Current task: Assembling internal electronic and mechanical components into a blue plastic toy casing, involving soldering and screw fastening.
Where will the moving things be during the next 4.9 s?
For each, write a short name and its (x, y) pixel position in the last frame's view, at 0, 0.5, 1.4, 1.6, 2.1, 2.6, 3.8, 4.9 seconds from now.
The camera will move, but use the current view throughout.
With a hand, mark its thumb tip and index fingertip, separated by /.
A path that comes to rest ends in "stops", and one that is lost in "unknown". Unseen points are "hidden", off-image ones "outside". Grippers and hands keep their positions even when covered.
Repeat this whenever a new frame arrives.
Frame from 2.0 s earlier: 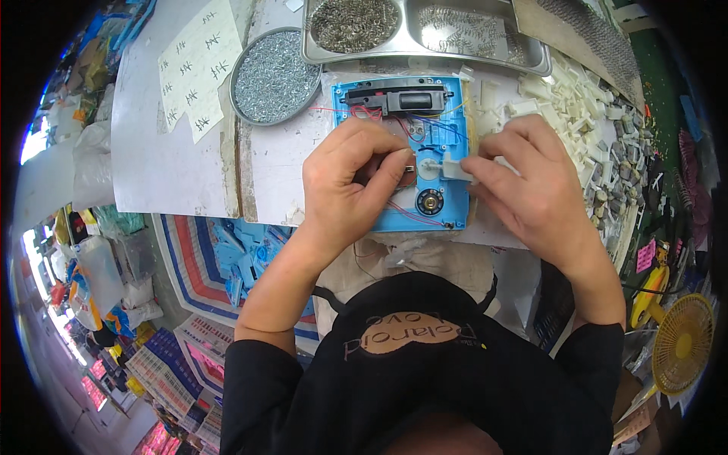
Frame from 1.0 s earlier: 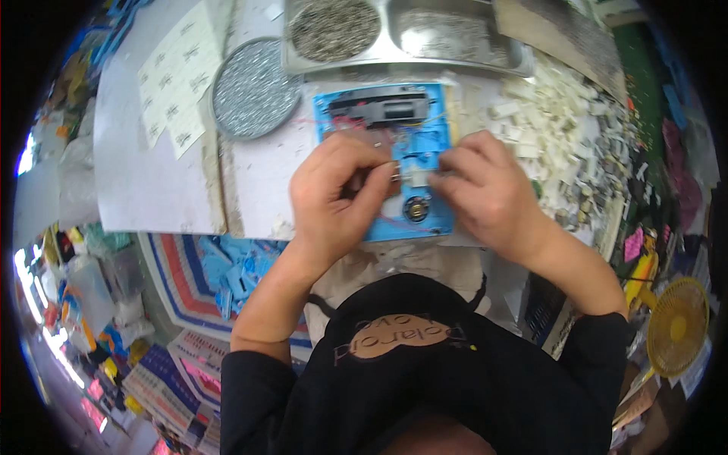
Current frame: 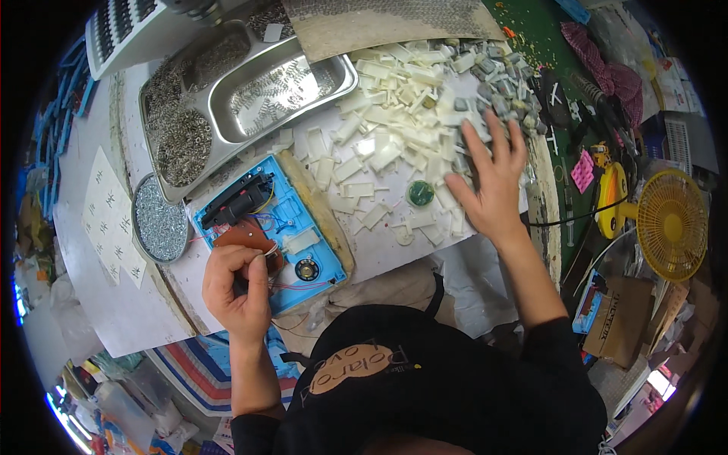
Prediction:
small silver motor: hidden (524, 108) (399, 156) (399, 152) (497, 118) (470, 149) (391, 233) (350, 255)
left hand: (259, 257)/(256, 257) (258, 257)/(255, 259) (376, 183)/(362, 173) (385, 180)/(384, 182) (350, 60)/(337, 65) (307, 14)/(296, 13) (354, 282)/(335, 257) (333, 281)/(330, 272)
right hand: (447, 177)/(461, 128) (496, 110)/(505, 83) (391, 187)/(380, 112) (411, 182)/(403, 137) (508, 134)/(509, 125) (470, 176)/(470, 130) (402, 252)/(380, 204) (361, 274)/(336, 238)

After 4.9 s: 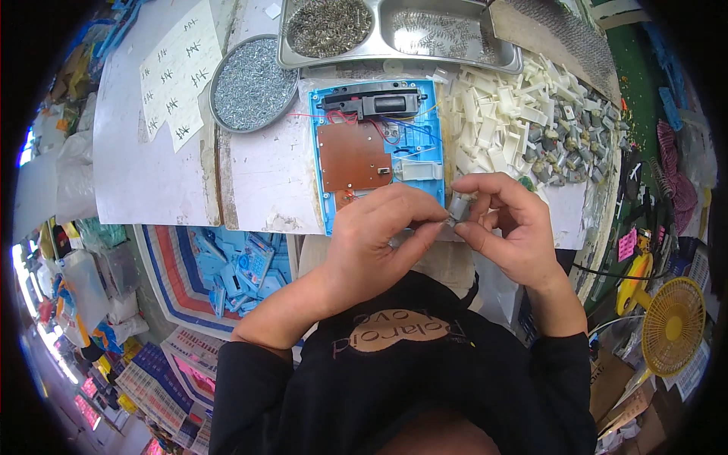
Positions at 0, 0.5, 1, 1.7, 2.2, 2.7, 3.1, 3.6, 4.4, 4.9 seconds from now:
small silver motor: (460, 207) (462, 201) (451, 214) (443, 223) (499, 174) (458, 130) (456, 151) (427, 140) stops
thin yellow wire: (427, 111) (427, 111) hidden hidden hidden hidden hidden hidden (383, 125) hidden
thin blue wire: (414, 127) (414, 127) (414, 127) (414, 127) hidden hidden hidden (376, 147) (388, 149) (404, 119)
left hand: (429, 224)/(436, 214) (437, 224)/(439, 211) (419, 215)/(424, 207) (415, 228)/(414, 217) (404, 139)/(420, 119) (393, 173)/(396, 153) (389, 195)/(401, 182) (371, 199)/(382, 171) (378, 150)/(385, 133) (316, 140)/(312, 117)
right hand: (459, 230)/(455, 185) (466, 225)/(453, 178) (456, 231)/(463, 202) (462, 234)/(458, 219) (499, 184)/(510, 160) (464, 147)/(471, 118) (463, 165)/(469, 137) (435, 153)/(435, 125) (405, 156)/(397, 135) (426, 131)/(434, 121)

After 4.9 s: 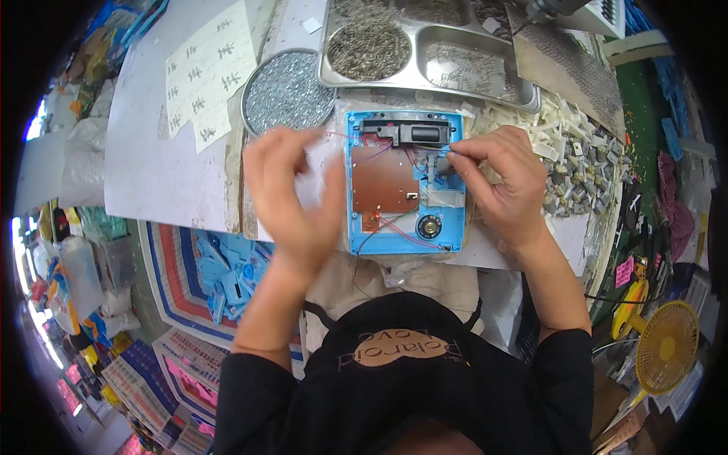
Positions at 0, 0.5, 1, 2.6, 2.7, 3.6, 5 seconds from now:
black-handled soldering iron: hidden hidden (661, 244) (523, 219) (523, 220) (524, 219) (521, 234)
thin blue wire: (430, 148) (434, 167) (444, 157) (447, 159) (447, 160) (447, 160) hidden
left hand: (348, 162)/(348, 140) (418, 168)/(428, 160) (427, 167)/(427, 159) (430, 168)/(430, 160) (430, 168)/(430, 160) (430, 167)/(430, 159) (432, 179)/(431, 173)
right hand: (450, 162)/(458, 152) (453, 180)/(463, 169) (669, 244)/(668, 238) (507, 224)/(517, 200) (508, 224)/(518, 201) (510, 222)/(521, 199) (507, 239)/(519, 218)

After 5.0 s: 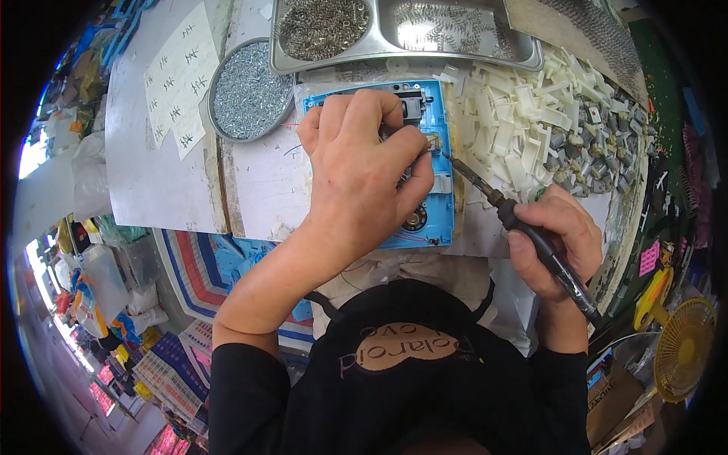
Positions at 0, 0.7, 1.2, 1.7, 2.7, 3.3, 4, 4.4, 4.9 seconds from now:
black-handled soldering iron: (524, 227) (522, 226) (529, 229) (547, 222) (539, 220) (434, 105) (485, 201) (470, 194) (482, 200)
thin red wire: hidden hidden hidden hidden hidden (382, 121) (378, 132) (376, 131) (372, 132)
thin yellow wire: (430, 147) (430, 147) (430, 146) (413, 147) stops
left hand: (416, 161)/(414, 155) (415, 159)/(411, 155) (416, 158)/(410, 154) (334, 166)/(320, 133) (366, 144)/(365, 132) (382, 140)/(379, 132) (373, 139)/(361, 138) stops
right hand: (508, 233)/(522, 207) (506, 230)/(520, 204) (512, 234)/(527, 208) (533, 230)/(551, 203) (526, 230)/(547, 198) (396, 125)/(388, 58) (469, 211)/(491, 180) (452, 206)/(471, 176) (464, 209)/(477, 185)

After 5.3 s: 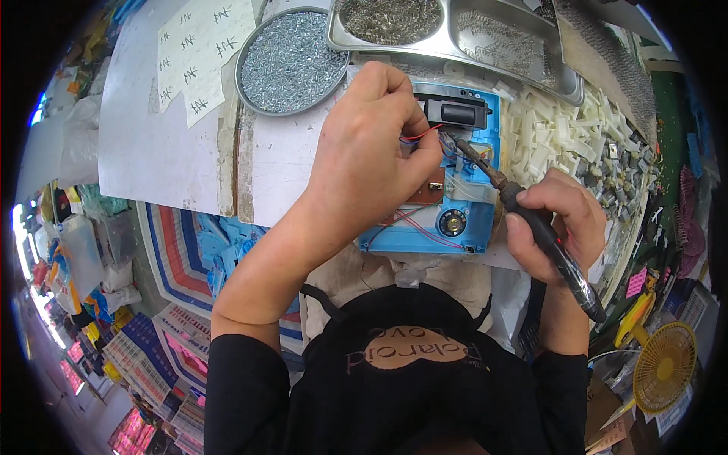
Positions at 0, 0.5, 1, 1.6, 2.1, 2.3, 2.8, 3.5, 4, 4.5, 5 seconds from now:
black-handled soldering iron: (527, 210) (521, 203) (523, 206) (553, 225) (569, 227) (568, 229) (521, 206) (525, 205) (536, 213) stops
right hand: (510, 214)/(527, 192) (504, 208)/(521, 186) (508, 208)/(523, 188) (538, 229)/(562, 210) (551, 233)/(579, 214) (552, 235)/(578, 215) (505, 206)/(521, 186) (508, 206)/(523, 182) (517, 215)/(538, 192) stops

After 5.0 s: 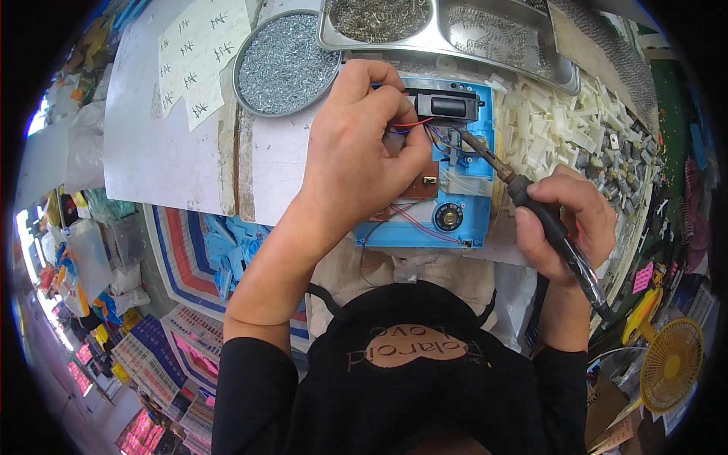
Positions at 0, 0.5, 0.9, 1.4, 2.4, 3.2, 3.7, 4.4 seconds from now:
black-handled soldering iron: (535, 205) (563, 225) (593, 233) (545, 259) (546, 264) (548, 264) (543, 262) (532, 257)
left hand: (411, 126)/(404, 119) (421, 142)/(423, 132) (450, 185)/(459, 173) (440, 203)/(449, 196) (441, 203)/(450, 196) (429, 207)/(447, 197) (436, 204)/(441, 195) (430, 204)/(441, 194)
right hand: (516, 210)/(536, 185) (546, 229)/(571, 204) (579, 242)/(602, 223) (533, 261)/(546, 245) (534, 266)/(548, 249) (537, 267)/(552, 250) (530, 264)/(544, 247) (520, 259)/(534, 244)

